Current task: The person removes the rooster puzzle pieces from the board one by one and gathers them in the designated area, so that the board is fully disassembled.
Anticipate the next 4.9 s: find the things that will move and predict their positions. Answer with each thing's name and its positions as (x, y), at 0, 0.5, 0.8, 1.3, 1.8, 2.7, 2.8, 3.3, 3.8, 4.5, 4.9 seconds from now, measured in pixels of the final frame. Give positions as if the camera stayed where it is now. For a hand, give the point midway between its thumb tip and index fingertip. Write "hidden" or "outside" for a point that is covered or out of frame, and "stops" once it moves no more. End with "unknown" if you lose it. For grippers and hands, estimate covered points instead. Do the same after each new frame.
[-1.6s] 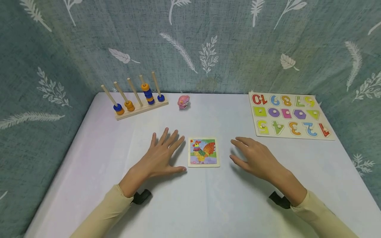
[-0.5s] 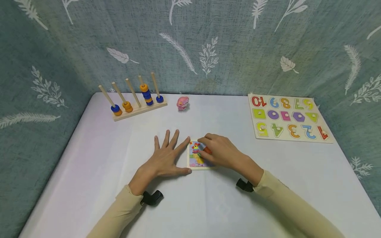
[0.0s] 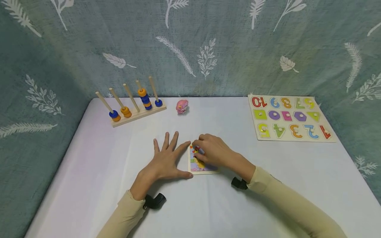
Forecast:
rooster head puzzle piece with red sun: (195, 149) (195, 149) (194, 151) (194, 150) (193, 150) (193, 150) (194, 149) (194, 149) (194, 148) (211, 141) (221, 144)
right hand: (189, 150) (189, 151) (188, 150) (188, 150) (188, 150) (187, 151) (188, 151) (188, 150) (187, 148) (203, 143) (212, 145)

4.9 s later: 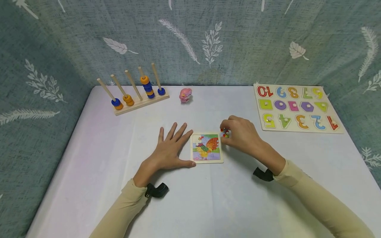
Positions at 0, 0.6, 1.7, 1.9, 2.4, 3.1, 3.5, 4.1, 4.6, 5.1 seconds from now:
right hand: (216, 135) (224, 136) (221, 137) (219, 134) (200, 140) (189, 145) (188, 146) (187, 147) (189, 146) (190, 145)

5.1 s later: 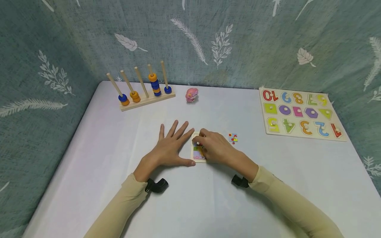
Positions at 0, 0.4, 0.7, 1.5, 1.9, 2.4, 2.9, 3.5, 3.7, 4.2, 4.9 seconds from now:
green rooster chest puzzle piece: (198, 146) (199, 146) (203, 145) (225, 145) (232, 147) (236, 148) (234, 148) (235, 150) (235, 149) (235, 149) hidden
right hand: (194, 144) (196, 143) (199, 143) (220, 143) (227, 146) (231, 146) (229, 147) (230, 148) (231, 148) (230, 150) (224, 144)

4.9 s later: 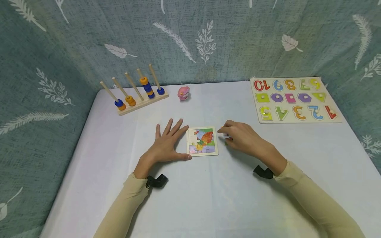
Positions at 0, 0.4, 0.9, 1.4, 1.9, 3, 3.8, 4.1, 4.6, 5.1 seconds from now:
right hand: (217, 136) (201, 140) (190, 144) (189, 147) (189, 147) (188, 150) stops

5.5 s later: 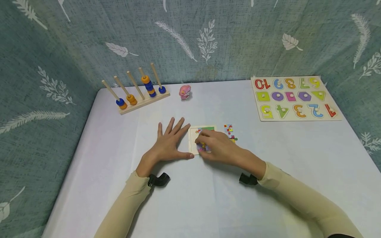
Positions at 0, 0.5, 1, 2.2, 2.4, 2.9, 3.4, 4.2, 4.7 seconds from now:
purple corner puzzle piece: (201, 147) (210, 147) (220, 146) (234, 152) stops
right hand: (194, 147) (203, 147) (212, 147) (227, 152) stops

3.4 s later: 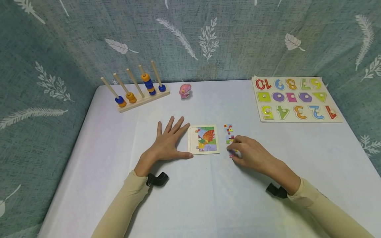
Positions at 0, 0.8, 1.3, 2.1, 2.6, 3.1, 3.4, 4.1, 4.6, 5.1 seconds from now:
right hand: (225, 153) (226, 153) (225, 153) (208, 139) (199, 137) (194, 135) stops

